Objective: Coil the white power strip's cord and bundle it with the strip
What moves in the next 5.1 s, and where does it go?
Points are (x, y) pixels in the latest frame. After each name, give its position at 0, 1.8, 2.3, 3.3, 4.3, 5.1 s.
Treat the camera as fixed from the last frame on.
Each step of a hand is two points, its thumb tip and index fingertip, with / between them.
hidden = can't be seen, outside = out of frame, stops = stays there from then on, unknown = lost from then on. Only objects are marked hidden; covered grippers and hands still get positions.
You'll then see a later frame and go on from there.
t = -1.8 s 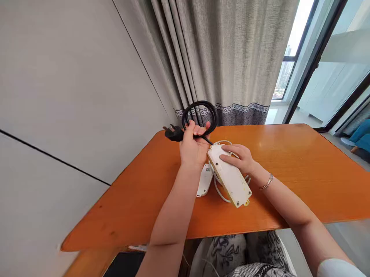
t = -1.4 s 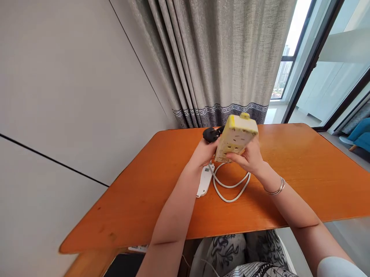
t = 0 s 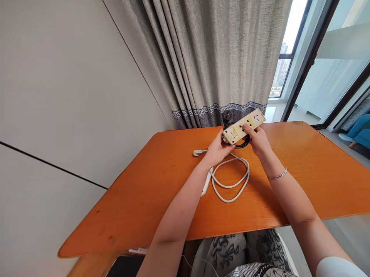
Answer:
yellow power strip with black cord: (244, 126) (282, 135) (282, 137) (280, 139) stops
left hand: (239, 146)/(230, 126) (239, 149)/(237, 137) (240, 153)/(240, 141) (209, 152)/(210, 152) (219, 134)/(222, 139) (175, 120)/(185, 135)
right hand: (242, 124)/(243, 124) (280, 137)/(289, 139) (282, 138)/(294, 139) (220, 172)/(218, 166) (231, 134)/(233, 123) (243, 140)/(237, 137)

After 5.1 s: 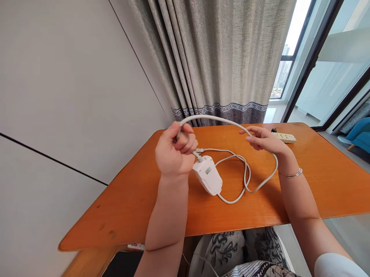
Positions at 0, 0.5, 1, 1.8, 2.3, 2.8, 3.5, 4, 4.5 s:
white power strip with white cord: (208, 175) (191, 176) (185, 183) (215, 182) (216, 172) (215, 176) (222, 193) (221, 195) (211, 200)
left hand: (180, 117)/(190, 131) (54, 141)/(81, 146) (175, 129)/(188, 137) (209, 124)/(211, 136) (223, 126)/(225, 136) (237, 139)/(235, 150) (236, 142)/(228, 158) (193, 117)/(195, 143) (185, 117)/(188, 143)
right hand: (245, 138)/(239, 136) (253, 125)/(257, 126) (232, 141)/(239, 117) (229, 157)/(222, 150) (227, 156)/(220, 156) (238, 147)/(234, 142) (235, 149)/(232, 148) (241, 133)/(229, 136) (234, 136)/(228, 139)

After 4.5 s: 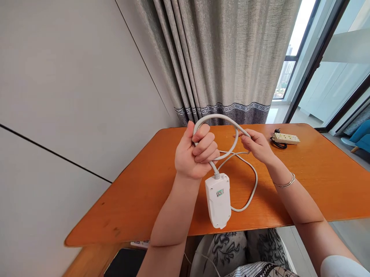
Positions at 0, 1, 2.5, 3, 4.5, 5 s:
white power strip with white cord: (219, 200) (210, 173) (225, 201) (228, 194) (228, 189) (226, 185)
left hand: (190, 116)/(194, 142) (151, 112)/(171, 140) (227, 127)/(227, 147) (230, 128)/(227, 145) (229, 129)/(234, 141) (198, 122)/(204, 134)
right hand: (238, 136)/(232, 138) (234, 142)/(233, 144) (247, 143)/(238, 139) (245, 142)/(240, 140) (251, 121)/(245, 137) (234, 139)/(225, 147)

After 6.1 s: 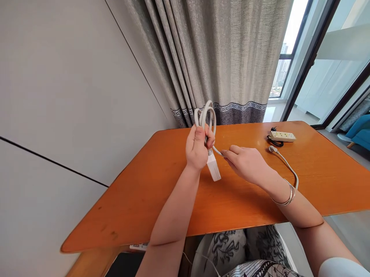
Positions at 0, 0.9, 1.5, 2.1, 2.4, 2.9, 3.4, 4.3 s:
white power strip with white cord: (213, 167) (221, 195) (218, 192) (219, 181) (216, 180) (212, 186) (206, 185) (198, 164)
left hand: (201, 118)/(206, 136) (226, 131)/(229, 146) (231, 133)/(230, 145) (229, 124)/(229, 138) (222, 117)/(221, 137) (211, 117)/(216, 136) (212, 120)/(222, 120) unknown
right hand: (227, 157)/(225, 157) (243, 140)/(233, 118) (233, 138)/(228, 136) (234, 134)/(233, 135) (236, 129)/(234, 139) (235, 135)/(232, 150) (233, 135)/(230, 149) (240, 129)/(235, 122)

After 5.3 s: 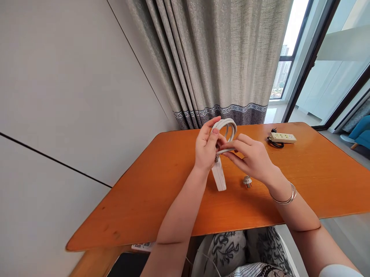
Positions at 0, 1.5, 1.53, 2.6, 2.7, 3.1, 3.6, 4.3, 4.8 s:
white power strip with white cord: (219, 175) (222, 169) (221, 169) (223, 171) (223, 172) (223, 172) (230, 184) (221, 192) (227, 178)
left hand: (219, 124)/(219, 119) (178, 120)/(188, 115) (181, 120)/(189, 115) (214, 140)/(213, 121) (212, 140)/(212, 121) (213, 130)/(210, 122) (204, 123)/(214, 122) (214, 129)/(216, 132) (224, 134)/(231, 134)
right hand: (224, 151)/(221, 150) (240, 151)/(235, 138) (240, 151)/(235, 138) (224, 151)/(225, 150) (225, 151)/(227, 150) (223, 146)/(223, 147) (234, 133)/(235, 122) (240, 124)/(238, 135) (250, 121)/(250, 129)

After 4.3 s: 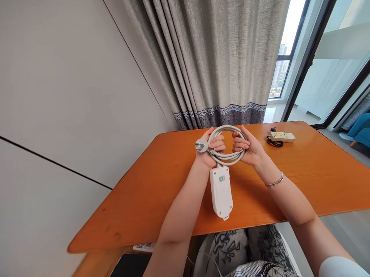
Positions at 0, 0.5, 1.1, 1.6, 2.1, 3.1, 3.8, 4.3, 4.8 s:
white power strip with white cord: (221, 192) (227, 177) (234, 180) (236, 176) (235, 171) (245, 132) (248, 126) (243, 126) (243, 127)
left hand: (214, 129)/(216, 132) (224, 134)/(230, 133) (242, 161)/(246, 132) (232, 131)/(238, 131) (223, 126)/(225, 127) (229, 136)/(230, 134) (241, 144)/(232, 125) (237, 143)/(224, 120) (242, 149)/(224, 120)
right hand: (239, 124)/(237, 135) (249, 121)/(249, 129) (260, 123)/(258, 126) (256, 113)/(252, 123) (255, 121)/(247, 115) unknown

